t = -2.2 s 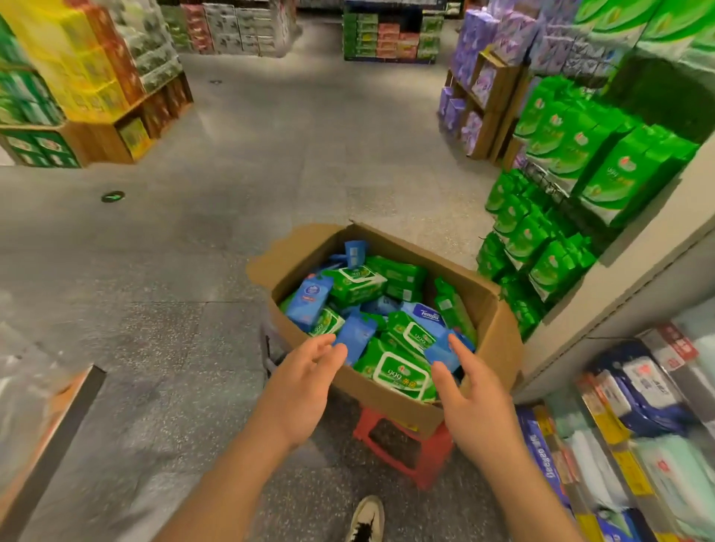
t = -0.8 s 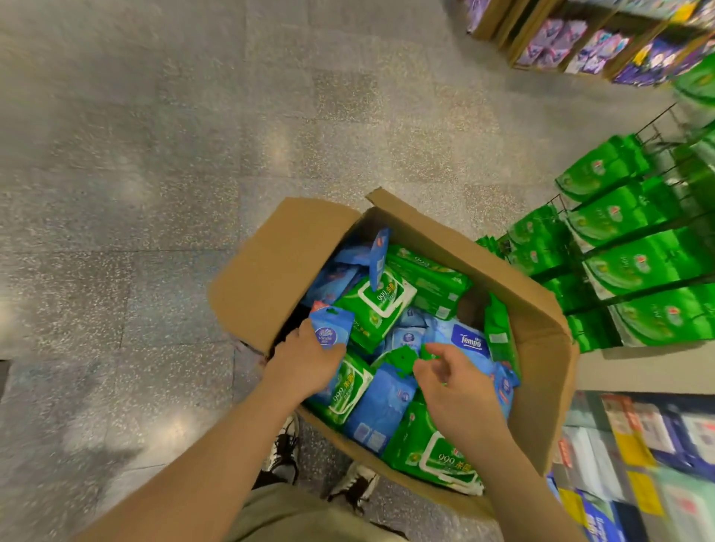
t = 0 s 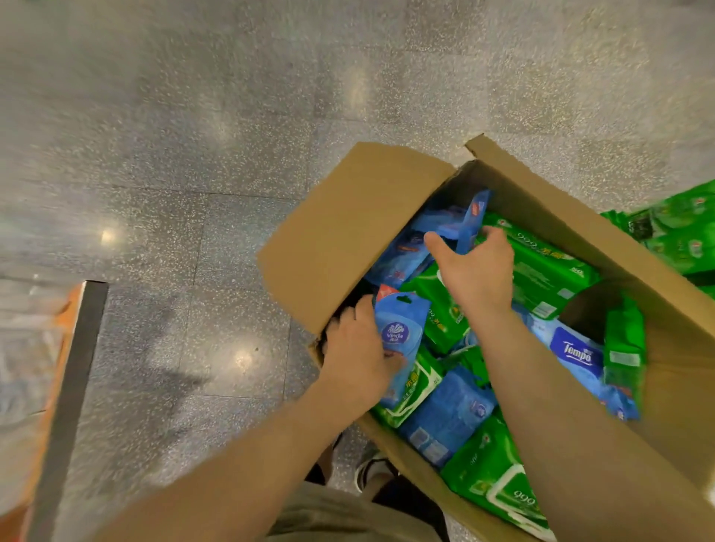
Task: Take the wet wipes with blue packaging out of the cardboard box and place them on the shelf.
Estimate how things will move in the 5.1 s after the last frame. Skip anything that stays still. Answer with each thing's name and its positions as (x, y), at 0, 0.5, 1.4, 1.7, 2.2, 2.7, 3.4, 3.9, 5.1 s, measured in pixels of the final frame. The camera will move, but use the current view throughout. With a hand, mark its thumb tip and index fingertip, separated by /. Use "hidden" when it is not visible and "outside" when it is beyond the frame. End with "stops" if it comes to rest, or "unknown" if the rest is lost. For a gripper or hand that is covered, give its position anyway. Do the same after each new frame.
blue Vinda wet wipes pack: (473, 221) (509, 266) (369, 305) (340, 302) (336, 305) (380, 317) (370, 348) (374, 325) hidden
blue Vinda wet wipes pack: (439, 224) (439, 224) (439, 224) (439, 224) (443, 224) (517, 286) (440, 297) (408, 271) (309, 301)
blue Vinda wet wipes pack: (400, 263) (400, 263) (400, 263) (400, 263) (400, 263) (400, 263) (400, 263) hidden (420, 236)
left hand: (403, 359)/(369, 300) (403, 348)/(379, 331) (373, 278)/(366, 258) (340, 265)/(338, 250) (329, 261)/(338, 257) (379, 269)/(385, 264) (369, 274)/(376, 268) (330, 226)/(394, 237) (318, 276)/(316, 263)
right hand: (428, 228)/(474, 229) (535, 276)/(515, 293) (408, 323)/(414, 318) (451, 235)/(454, 249) (455, 236)/(451, 243) (596, 253)/(580, 260) (500, 241)/(492, 241) (448, 306)/(464, 286) (412, 249)/(432, 245)

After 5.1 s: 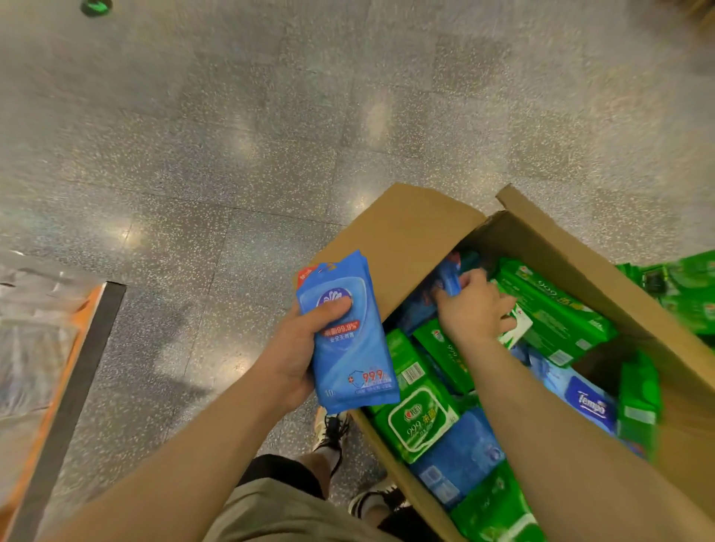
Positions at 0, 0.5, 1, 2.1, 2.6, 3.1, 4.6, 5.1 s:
blue Vinda wet wipes pack: (347, 333) (368, 352) hidden hidden hidden hidden hidden hidden
blue Vinda wet wipes pack: (449, 277) (533, 313) (449, 397) (356, 300) (387, 302) outside hidden hidden
blue Vinda wet wipes pack: (414, 310) (414, 310) hidden (435, 295) (499, 294) outside hidden hidden
left hand: (360, 312)/(355, 296) (367, 306)/(381, 306) (394, 298)/(432, 312) (364, 285)/(373, 277) (393, 278)/(409, 274) (672, 524)/(630, 440) unknown
right hand: (439, 287)/(458, 286) (548, 305)/(575, 304) (457, 326)/(476, 315) (454, 288)/(466, 291) (537, 314)/(537, 332) outside unknown

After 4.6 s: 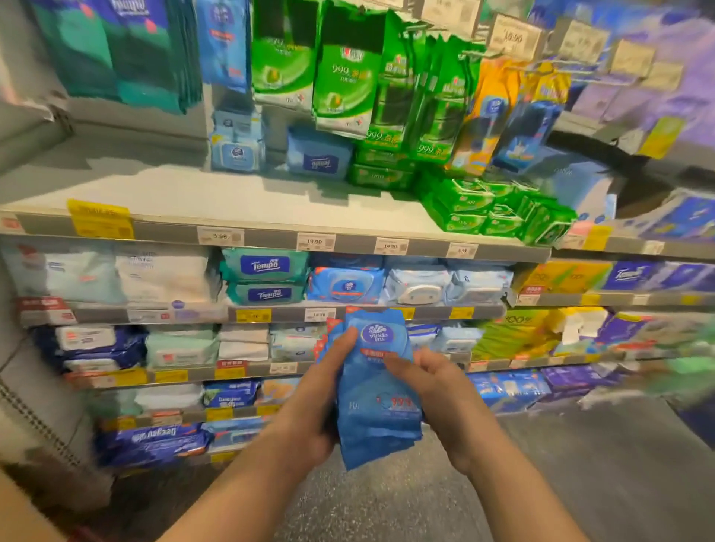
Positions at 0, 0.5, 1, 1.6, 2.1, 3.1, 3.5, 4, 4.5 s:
blue Vinda wet wipes pack: (378, 380) (294, 229) (233, 155) (192, 105) (141, 7) (157, 5) (180, 11) (195, 16) outside
left hand: (358, 335)/(385, 348) (301, 236)/(313, 251) (215, 166)/(225, 186) (179, 137)/(198, 154) (147, 120)/(170, 131) (137, 121)/(157, 128) (140, 117)/(160, 125) (146, 128)/(170, 138) (155, 122)/(184, 135)
right hand: (380, 359)/(375, 365) (318, 242)/(316, 258) (239, 180)/(239, 202) (212, 129)/(222, 158) (196, 48)/(203, 65) (191, 55)/(195, 71) (199, 49)/(209, 60) (229, 78)/(221, 85) (152, 123)/(201, 158)

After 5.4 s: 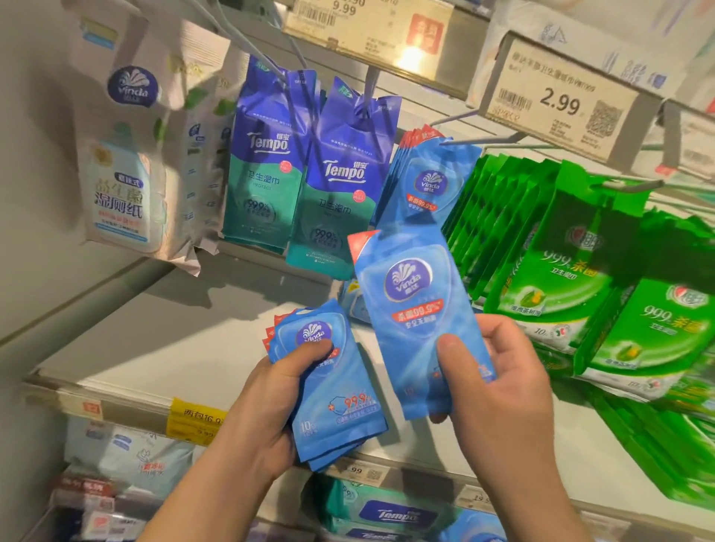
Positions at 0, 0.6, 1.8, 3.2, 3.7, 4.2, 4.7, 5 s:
blue Vinda wet wipes pack: hidden hidden hidden hidden hidden (317, 409) (324, 394) (322, 391)
blue Vinda wet wipes pack: hidden hidden (318, 399) (327, 400) (341, 398) (381, 358) (474, 259) (508, 235)
blue Vinda wet wipes pack: (420, 316) (508, 245) (453, 221) (429, 209) stops
left hand: (338, 347)/(344, 341) (344, 351)/(352, 347) (326, 361)/(331, 359) (330, 372)/(335, 364) (333, 376)/(337, 365) (330, 365)/(332, 346) (321, 359)/(324, 347) (321, 354)/(323, 345)
right hand: (443, 343)/(443, 337) (516, 271)/(536, 287) (452, 274)/(436, 289) (327, 389)/(356, 407) (364, 384)/(375, 408) (410, 374)/(399, 394) (505, 309)/(477, 321) (536, 289)/(505, 297)

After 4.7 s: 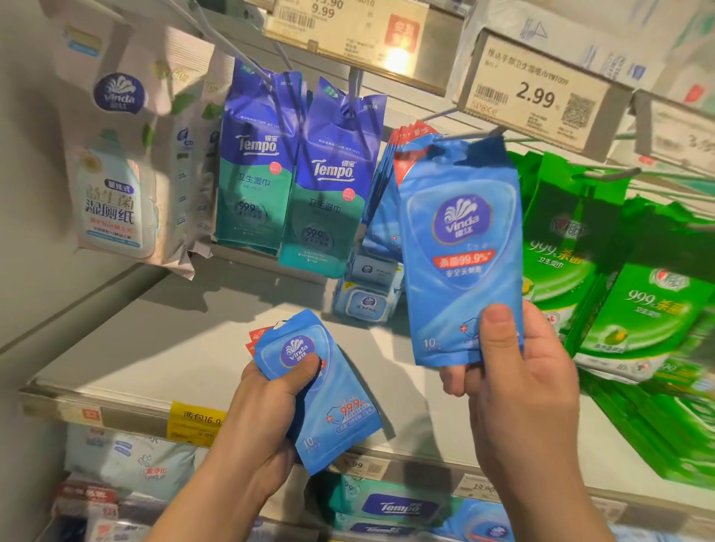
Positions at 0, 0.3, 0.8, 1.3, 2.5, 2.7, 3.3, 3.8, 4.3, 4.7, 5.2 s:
blue Vinda wet wipes pack: (322, 391) (320, 387) (323, 387) (317, 386) (321, 391) (331, 397) (342, 401) (375, 368) (477, 257) (516, 235) (525, 228)
blue Vinda wet wipes pack: (461, 251) (494, 226) (481, 232) (448, 218) (424, 203) stops
left hand: (317, 356)/(320, 345) (317, 352)/(319, 343) (322, 356)/(326, 345) (316, 358)/(315, 347) (316, 368)/(317, 352) (327, 370)/(330, 355) (324, 384)/(328, 362) (326, 392)/(337, 357) (321, 396)/(321, 358) (316, 378)/(313, 356) (319, 369)/(325, 355)
right hand: (493, 298)/(467, 311) (521, 277)/(492, 287) (511, 285)/(477, 296) (452, 285)/(432, 296) (396, 331)/(392, 334) (365, 365)/(374, 388) (365, 394)/(377, 418) (412, 364)/(415, 380) (545, 299)/(532, 304) (597, 274)/(586, 281) (593, 271)/(556, 275)

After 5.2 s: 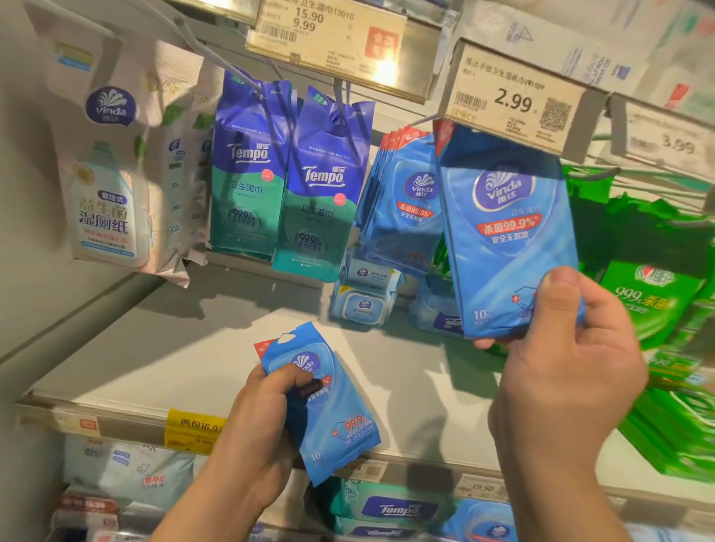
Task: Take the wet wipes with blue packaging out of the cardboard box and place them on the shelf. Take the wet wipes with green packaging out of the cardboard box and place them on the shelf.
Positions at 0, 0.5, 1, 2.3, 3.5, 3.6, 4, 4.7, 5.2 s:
blue Vinda wet wipes pack: (321, 402) (323, 410) (320, 411) (341, 345) (452, 238) (449, 238) (425, 218) (423, 211) (423, 211)
blue Vinda wet wipes pack: (508, 229) (448, 233) (435, 222) (422, 210) hidden hidden hidden hidden hidden
left hand: (315, 373)/(320, 359) (314, 380)/(323, 364) (308, 380)/(315, 364) (346, 345)/(337, 295) (414, 292)/(424, 248) (408, 299)/(420, 267) (393, 271)/(404, 277) (360, 309)/(349, 293) (374, 407)/(323, 350)
right hand: (576, 269)/(542, 275) (453, 303)/(448, 293) (428, 286)/(411, 292) (368, 384)/(360, 384) (460, 300)/(437, 293) (456, 306)/(431, 301) (428, 280)/(396, 293) (414, 321)/(392, 332) (403, 411)/(397, 394)

